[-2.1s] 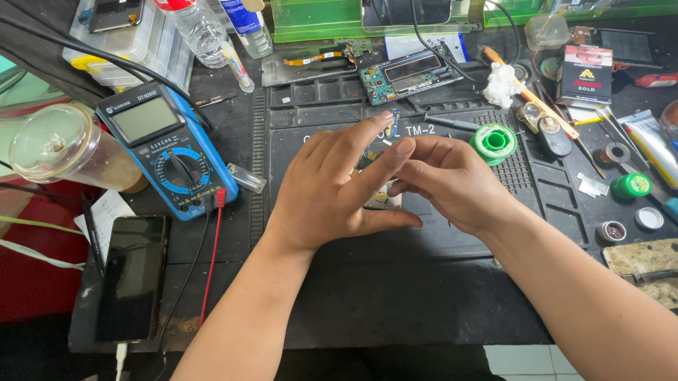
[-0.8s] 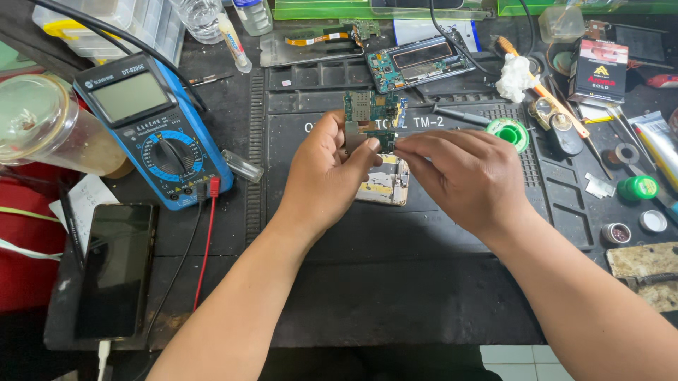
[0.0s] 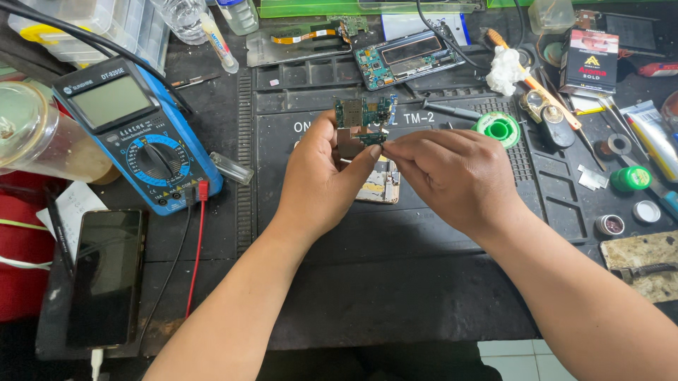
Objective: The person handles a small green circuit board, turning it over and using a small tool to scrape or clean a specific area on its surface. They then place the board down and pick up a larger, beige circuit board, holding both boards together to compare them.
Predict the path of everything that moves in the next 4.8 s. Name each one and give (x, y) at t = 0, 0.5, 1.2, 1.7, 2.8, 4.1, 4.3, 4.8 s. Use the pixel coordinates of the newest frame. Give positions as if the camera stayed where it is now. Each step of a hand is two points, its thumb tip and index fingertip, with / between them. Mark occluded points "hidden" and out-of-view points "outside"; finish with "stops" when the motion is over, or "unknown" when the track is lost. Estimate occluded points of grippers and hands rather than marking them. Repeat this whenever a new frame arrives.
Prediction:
left hand: (375, 148)/(365, 126) (373, 147)/(366, 134) (369, 147)/(352, 148) (374, 151)/(366, 139) (374, 149)/(368, 133) (378, 154)/(373, 138) stops
right hand: (391, 152)/(393, 151) (386, 156)/(390, 138) (390, 147)/(389, 149) (388, 146)/(391, 153) (394, 151)/(392, 150) (394, 147)/(395, 132) stops

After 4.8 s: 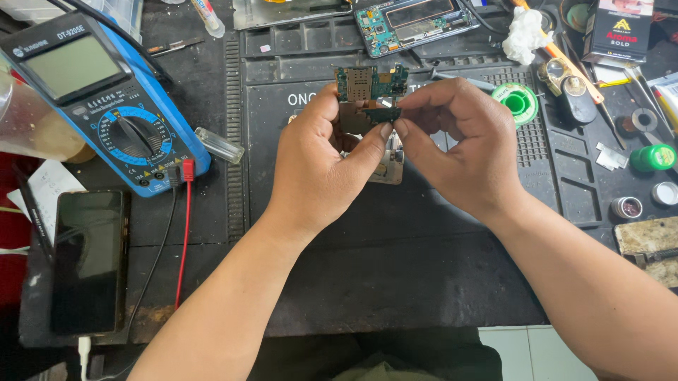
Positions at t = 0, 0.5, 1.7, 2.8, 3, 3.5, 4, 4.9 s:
left hand: (388, 130)/(379, 113) (385, 131)/(380, 110) (388, 132)/(388, 110) (365, 123)/(380, 91) (364, 127)/(344, 62) (360, 117)/(339, 47) (372, 118)/(357, 62) (379, 126)/(346, 62)
right hand: (403, 119)/(405, 104) (404, 122)/(402, 109) (403, 121)/(408, 106) (412, 111)/(426, 88) (418, 115)/(431, 107) (414, 122)/(435, 116) (398, 129)/(421, 125) (402, 138)/(421, 118)

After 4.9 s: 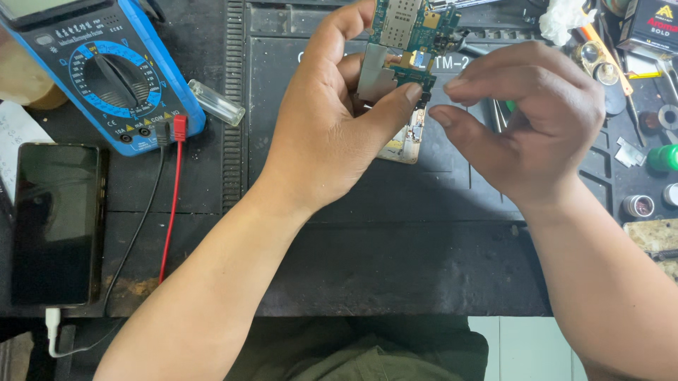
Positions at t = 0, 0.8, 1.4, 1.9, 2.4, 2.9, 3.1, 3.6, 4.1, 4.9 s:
green phone circuit board: (406, 48) (404, 47) (405, 49) (410, 48) (407, 49) (405, 53) (399, 56) (392, 56) (395, 57) (390, 63)
left hand: (414, 93)/(381, 13) (417, 89)/outside (418, 88)/outside (418, 91)/(380, 0) (417, 91)/outside (422, 96)/(382, 3) (418, 92)/outside (414, 92)/(390, 21) (420, 88)/(398, 31) (415, 91)/(400, 40)
right hand: (434, 110)/(457, 90) (417, 110)/(442, 73) (419, 105)/(442, 70) (431, 93)/(457, 71) (438, 80)/(443, 81) (437, 88)/(441, 90) (438, 90)/(439, 90) (423, 95)/(447, 70) (431, 91)/(454, 73) (423, 91)/(445, 83)

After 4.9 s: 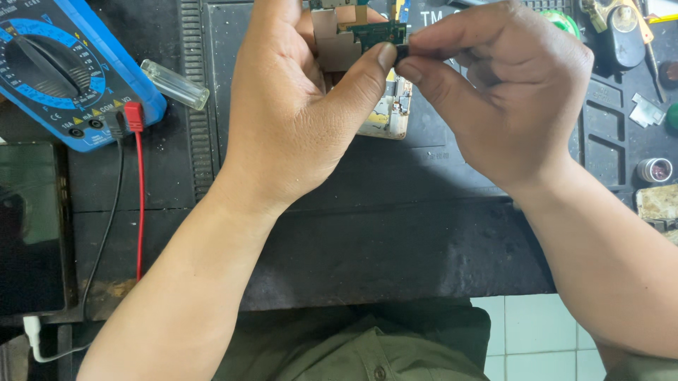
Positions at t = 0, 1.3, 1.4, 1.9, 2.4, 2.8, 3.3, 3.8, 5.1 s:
green phone circuit board: (358, 21) outside (386, 0) outside (382, 12) (368, 12) outside (401, 8) (399, 17)
left hand: (387, 53)/outside (405, 43)/outside (408, 45)/outside (414, 56)/outside (412, 53)/outside (405, 64)/outside (382, 32)/(365, 48) (407, 42)/(406, 31) (427, 57)/outside
right hand: (403, 53)/(427, 42) (430, 54)/(454, 34) (430, 55)/(458, 35) (442, 49)/(456, 40) (434, 55)/(452, 49) (427, 68)/(454, 18) (428, 48)/outside (448, 25)/(444, 27) (440, 13)/(466, 26)

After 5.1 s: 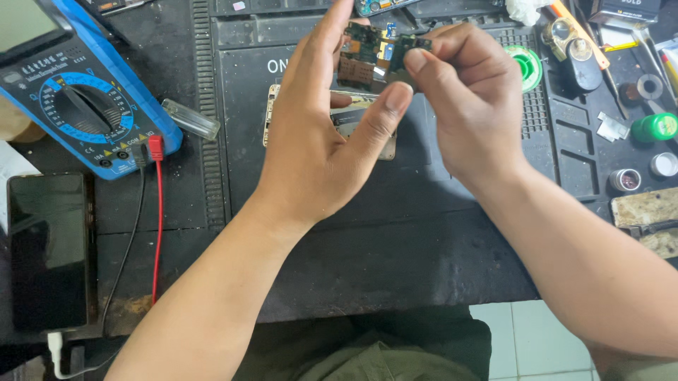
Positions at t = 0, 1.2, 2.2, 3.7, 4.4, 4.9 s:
green phone circuit board: (381, 60) (240, 44) (331, 55) (374, 69) (357, 62) (376, 68)
left hand: (400, 96)/outside (57, 48)/outside (316, 81)/outside (359, 75)/(356, 39) (345, 66)/(347, 24) (366, 82)/(364, 36)
right hand: (416, 56)/(438, 66) (340, 146)/(343, 131) (407, 73)/(394, 74) (384, 80)/(382, 88) (392, 88)/(375, 68) (393, 65)/(402, 55)

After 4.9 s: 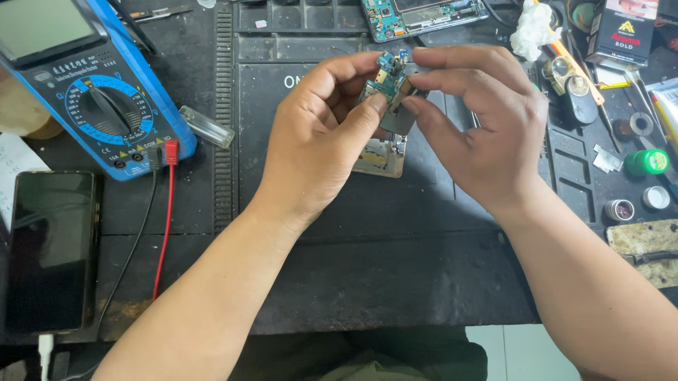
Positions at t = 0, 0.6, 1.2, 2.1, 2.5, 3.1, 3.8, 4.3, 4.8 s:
green phone circuit board: (392, 91) (398, 91) (397, 95) (407, 88) (412, 89) (404, 96) (398, 99) (396, 87) (388, 93)
left hand: (382, 103)/(383, 61) (389, 109)/(399, 77) (396, 101)/(391, 57) (399, 105)/(384, 76) (407, 104)/(405, 65) (394, 103)/(398, 80) (392, 101)/(391, 88) (394, 101)/(389, 64) (393, 108)/(388, 73)
right hand: (408, 89)/(417, 81) (415, 96)/(428, 79) (448, 82)/(428, 50) (402, 108)/(412, 87) (411, 102)/(413, 70) (405, 108)/(409, 88) (393, 119)/(403, 98) (424, 97)/(407, 81) (419, 105)/(405, 84)

